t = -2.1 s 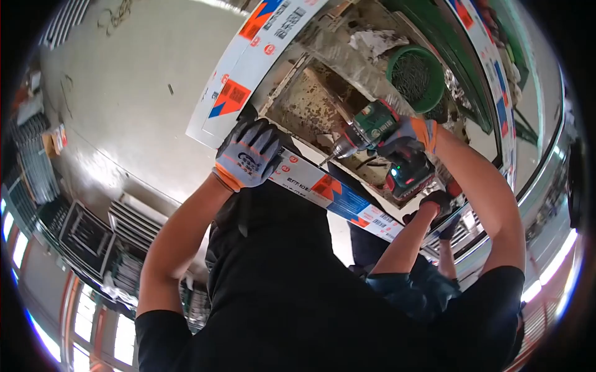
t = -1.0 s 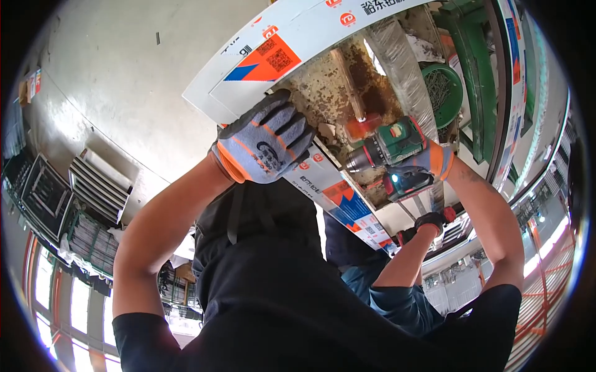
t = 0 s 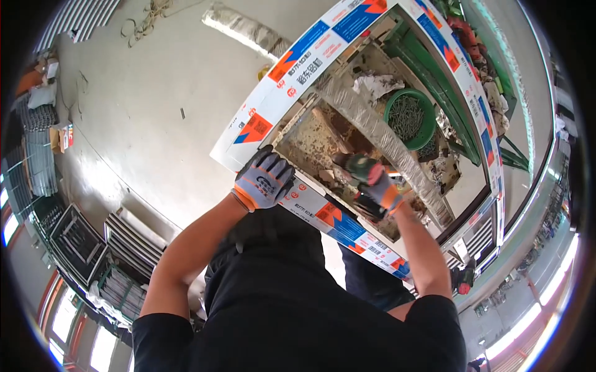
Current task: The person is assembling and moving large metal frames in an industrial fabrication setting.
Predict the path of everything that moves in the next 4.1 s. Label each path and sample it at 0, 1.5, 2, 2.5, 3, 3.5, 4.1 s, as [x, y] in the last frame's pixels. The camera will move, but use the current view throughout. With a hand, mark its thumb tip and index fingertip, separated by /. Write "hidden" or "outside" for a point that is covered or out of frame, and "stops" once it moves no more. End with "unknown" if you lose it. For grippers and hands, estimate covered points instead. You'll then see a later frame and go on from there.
large metal window frame with printed protective tape: [382, 102] [504, 103] [494, 70] [485, 51] [486, 66] [502, 100] [529, 100]
left hand: [285, 189]/[289, 168] [129, 157]/[130, 152] [132, 108]/[131, 108] [128, 41]/[131, 43] outside outside outside
right hand: [358, 185]/[361, 169] [279, 78]/[327, 72] [313, 67]/[341, 77] [346, 53]/[368, 73] [355, 69]/[359, 88] [371, 43]/[361, 51] [376, 45]/[362, 47]

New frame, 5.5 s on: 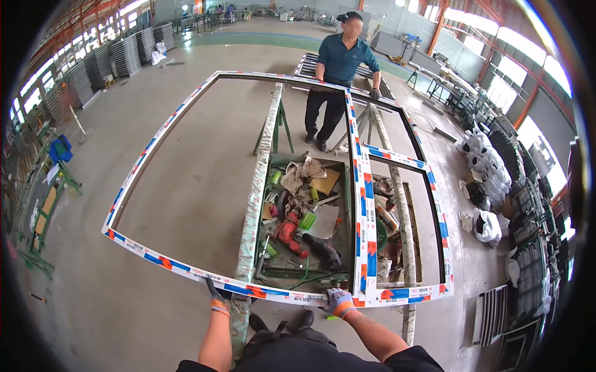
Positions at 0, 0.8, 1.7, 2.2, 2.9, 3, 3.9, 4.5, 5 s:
large metal window frame with printed protective tape: [321, 172] [319, 147] [445, 111] [436, 129] [368, 175] [345, 178] [340, 193] [354, 217] [350, 241]
left hand: [212, 284]/[211, 276] [193, 292]/[164, 267] [445, 46]/outside [361, 328]/[365, 296] [264, 321]/[267, 306] [254, 319]/[256, 306] [255, 314]/[256, 304] [173, 284]/[173, 280] [169, 280]/[171, 279]
right hand: [318, 304]/[327, 295] [337, 299]/[342, 271] unknown

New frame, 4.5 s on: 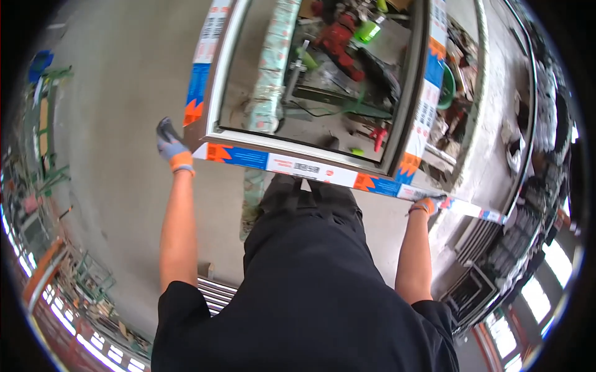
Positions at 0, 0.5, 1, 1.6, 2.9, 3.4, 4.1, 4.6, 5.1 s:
large metal window frame with printed protective tape: [435, 56] [414, 82] [413, 63] [401, 54] [419, 33] stops
stained white rag: [434, 128] [434, 128] [434, 128] [429, 119] [501, 264] [410, 225] [390, 188] [396, 106] [413, 17]
left hand: [163, 129]/[163, 123] [159, 124]/[162, 121] [157, 129]/[156, 124] [273, 132]/[267, 113] [406, 222]/[427, 188] [394, 228]/[406, 218] [379, 196]/[391, 185] [400, 111]/[397, 95] [415, 28]/[411, 11]
right hand: [441, 190]/[433, 189] [437, 194]/[426, 193] [438, 195]/[431, 192] [420, 134]/[429, 129] [514, 319]/[538, 299] [413, 246]/[432, 216] [428, 191]/[439, 181] [429, 179]/[438, 175] [430, 184]/[439, 177]

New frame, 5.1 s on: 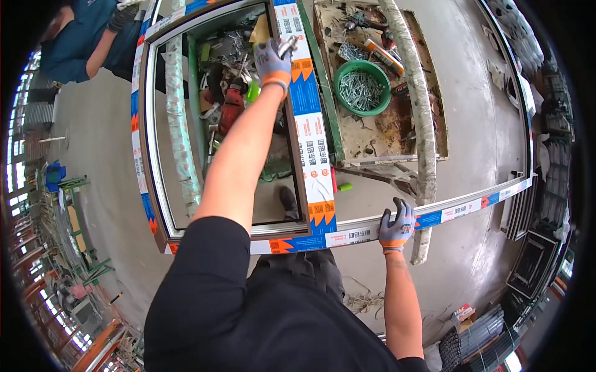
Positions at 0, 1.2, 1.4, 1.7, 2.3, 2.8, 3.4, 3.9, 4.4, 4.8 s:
stained white rag: [287, 45] [298, 105] [291, 35] [278, 19] outside outside [295, 44] [302, 95] [300, 87] [299, 69]
left hand: [291, 55]/[275, 42] [304, 108]/[297, 96] [293, 40]/[281, 31] [290, 21]/[280, 14] outside outside [303, 51]/[296, 43] [308, 96]/[305, 83] [305, 84]/[296, 71] [310, 73]/[303, 62]

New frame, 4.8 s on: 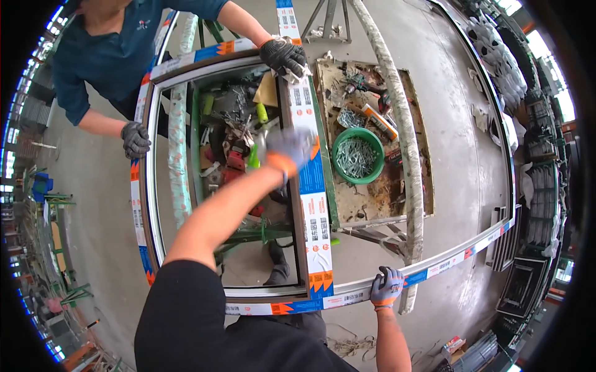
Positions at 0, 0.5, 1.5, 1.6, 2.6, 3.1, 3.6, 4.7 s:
stained white rag: [300, 139] [297, 132] [296, 166] [298, 204] [295, 168] [291, 147] [298, 251] [253, 298]
left hand: [310, 145]/[304, 133] [303, 132]/[296, 123] [306, 181]/[300, 165] [308, 212]/[304, 197] [305, 182]/[299, 168] [305, 160]/[295, 150] [313, 260]/[309, 246] [294, 288]/[286, 276]

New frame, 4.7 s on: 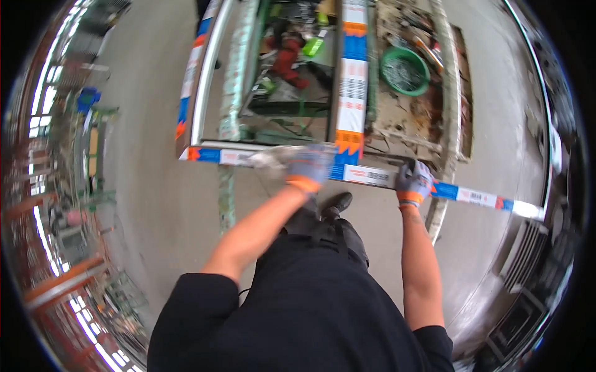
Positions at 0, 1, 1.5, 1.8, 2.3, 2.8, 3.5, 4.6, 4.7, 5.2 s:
stained white rag: [277, 160] [188, 122] [268, 131] [336, 130] [349, 57] [348, 93] outside [347, 58] [352, 19] outside
left hand: [321, 161]/[317, 147] [202, 109]/[195, 107] [260, 130]/[259, 118] [320, 147]/[316, 124] [263, 144]/[259, 134] [263, 148]/[258, 137] [263, 150]/[260, 141] stops
right hand: [407, 166]/[412, 165] [424, 170]/[427, 171] [415, 165]/[420, 160] [341, 136]/[341, 130] [348, 65]/[354, 58] [339, 95]/[342, 91] outside [340, 72]/[349, 64] [343, 23]/[353, 18] outside

